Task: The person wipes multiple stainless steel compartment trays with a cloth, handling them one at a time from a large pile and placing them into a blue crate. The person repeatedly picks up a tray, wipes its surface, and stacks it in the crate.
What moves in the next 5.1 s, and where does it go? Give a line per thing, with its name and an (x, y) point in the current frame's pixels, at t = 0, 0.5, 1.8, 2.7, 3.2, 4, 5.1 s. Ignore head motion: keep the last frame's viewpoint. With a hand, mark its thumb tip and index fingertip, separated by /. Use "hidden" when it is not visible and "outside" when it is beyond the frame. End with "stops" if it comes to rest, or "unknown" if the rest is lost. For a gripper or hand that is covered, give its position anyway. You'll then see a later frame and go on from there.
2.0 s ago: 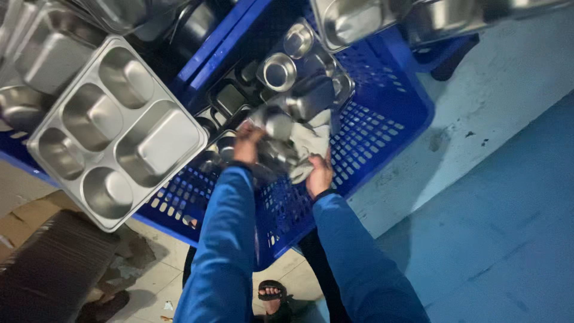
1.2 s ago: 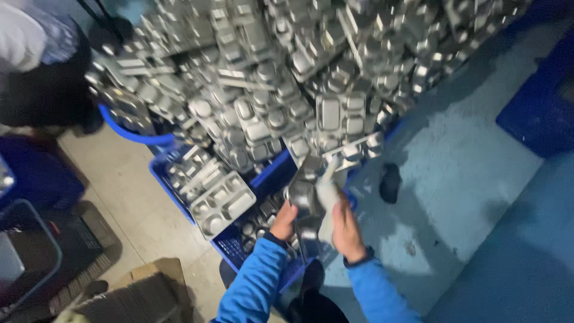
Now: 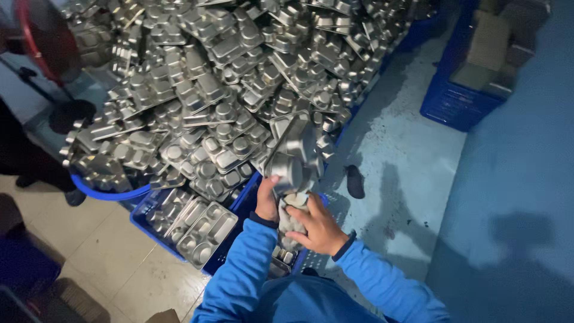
off-white wiping cloth: (294, 215) (320, 175) (377, 165) (349, 145) (341, 168) (340, 221) (306, 184)
steel five-compartment tray: (294, 166) (283, 167) (283, 178) (302, 189) (306, 199) (290, 165) (317, 179)
left hand: (274, 178)/(288, 171) (246, 176)/(262, 159) (234, 194)/(250, 170) (275, 213)/(289, 183) (271, 224)/(286, 185) (314, 231)/(326, 179) (298, 193)/(297, 166)
right hand: (291, 233)/(291, 205) (324, 202)/(321, 179) (374, 158)/(389, 144) (349, 149)/(343, 138) (345, 148)/(336, 148) (340, 182)/(323, 183) (300, 222)/(298, 197)

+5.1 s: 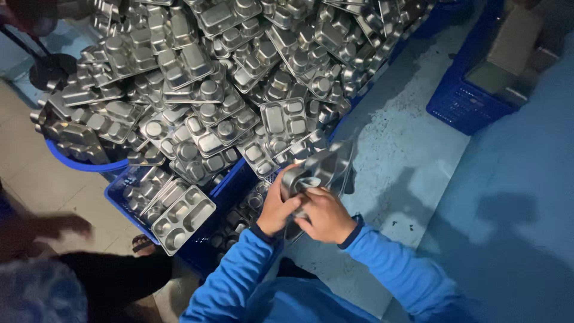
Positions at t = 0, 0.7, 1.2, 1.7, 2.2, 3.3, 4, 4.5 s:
off-white wiping cloth: (307, 187) (319, 183) (343, 164) (328, 178) (286, 195) (259, 235) (258, 211) (277, 227)
steel five-compartment tray: (318, 184) (313, 198) (305, 193) (292, 176) (272, 173) (206, 242) (170, 211) (170, 211)
steel five-compartment tray: hidden hidden hidden hidden hidden hidden (230, 229) (257, 248)
left hand: (296, 198)/(299, 166) (273, 196)/(283, 165) (262, 198)/(271, 173) (257, 196)/(259, 166) (245, 184)/(243, 168) (192, 254)/(190, 260) (217, 235)/(210, 228) (257, 248)/(247, 244)
right hand: (294, 226)/(297, 199) (309, 196)/(315, 169) (325, 177)/(338, 164) (305, 199)/(313, 180) (282, 238)/(282, 206) (248, 225)/(251, 216) (265, 213)/(265, 209) (289, 220)/(277, 216)

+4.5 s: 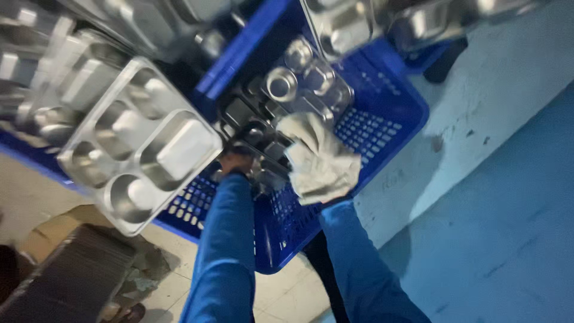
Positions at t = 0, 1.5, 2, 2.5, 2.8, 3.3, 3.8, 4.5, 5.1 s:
off-white wiping cloth: (319, 160) outside hidden hidden hidden hidden hidden hidden hidden
right hand: (355, 151)/(319, 133) outside unknown

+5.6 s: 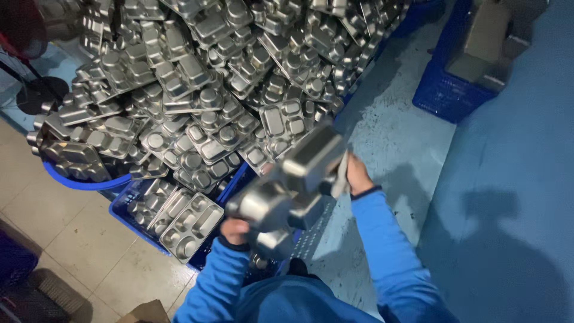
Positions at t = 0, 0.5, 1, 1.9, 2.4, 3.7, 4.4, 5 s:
off-white wiping cloth: (341, 175) (317, 214) (349, 184) (343, 144) (304, 184) (280, 197) (240, 209) (265, 230)
steel five-compartment tray: (287, 190) (300, 167) (310, 149) (304, 173) (299, 186) (215, 217) (188, 215) (191, 213)
left hand: (245, 225)/(271, 172) (293, 219)/(293, 165) (273, 179)/(255, 151) (266, 192)/(269, 161) (266, 185)/(269, 165) (179, 235)/(189, 231) (198, 254)/(177, 250) (257, 231)/(257, 226)
right hand: (349, 138)/(342, 128) (331, 188)/(312, 185) (331, 180)/(332, 170) (322, 151)/(334, 132) (297, 185)/(292, 169) (272, 198)/(273, 191) (240, 208)/(242, 202) (277, 227)/(274, 225)

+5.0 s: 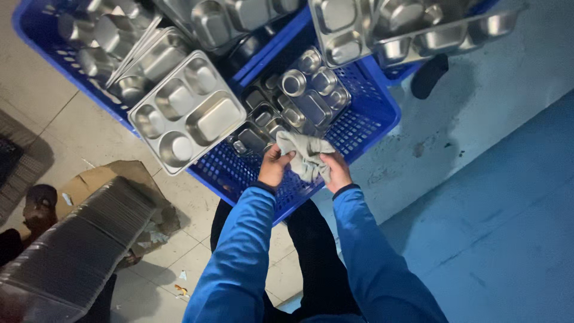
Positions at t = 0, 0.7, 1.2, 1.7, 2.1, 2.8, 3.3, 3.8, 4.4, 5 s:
off-white wiping cloth: (305, 154) (299, 150) (305, 149) (339, 135) (293, 143) (305, 141) (307, 146) (303, 150) (316, 137) (322, 164)
steel five-compartment tray: (309, 92) (309, 92) (309, 92) (309, 92) (309, 92) (309, 92) (309, 92) (309, 92) (317, 100) (330, 108)
left hand: (294, 155)/(294, 146) (295, 162)/(298, 151) (277, 156)/(279, 155) (262, 152)/(270, 150) (286, 161)/(287, 138) (270, 167)/(271, 146) (268, 170)/(261, 156) (290, 169)/(288, 168) (298, 121)/(296, 105) (323, 133)/(317, 135)
right hand: (323, 156)/(318, 148) (324, 142)/(324, 137) (338, 130)/(336, 122) (397, 124)/(387, 108) (335, 128)/(328, 126) (336, 143)/(330, 133) (349, 151)/(354, 126) (321, 158)/(319, 159) (311, 156)/(312, 148) (328, 154)/(318, 148)

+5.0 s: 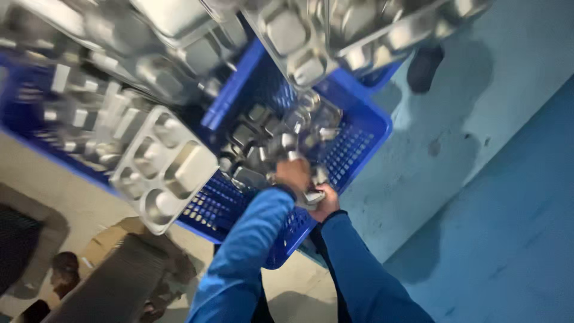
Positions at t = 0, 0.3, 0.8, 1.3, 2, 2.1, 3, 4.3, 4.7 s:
off-white wiping cloth: (314, 196) (339, 202) hidden outside (452, 241) (503, 194) hidden hidden outside
steel five-compartment tray: (303, 144) (305, 224) outside hidden outside outside hidden hidden hidden
left hand: (307, 165)/(302, 167) (342, 255)/(321, 183) (290, 273)/(307, 183) outside/(312, 298) outside/(131, 258) outside/(136, 262) unknown
right hand: (319, 184)/(307, 179) (336, 185)/(319, 180) unknown

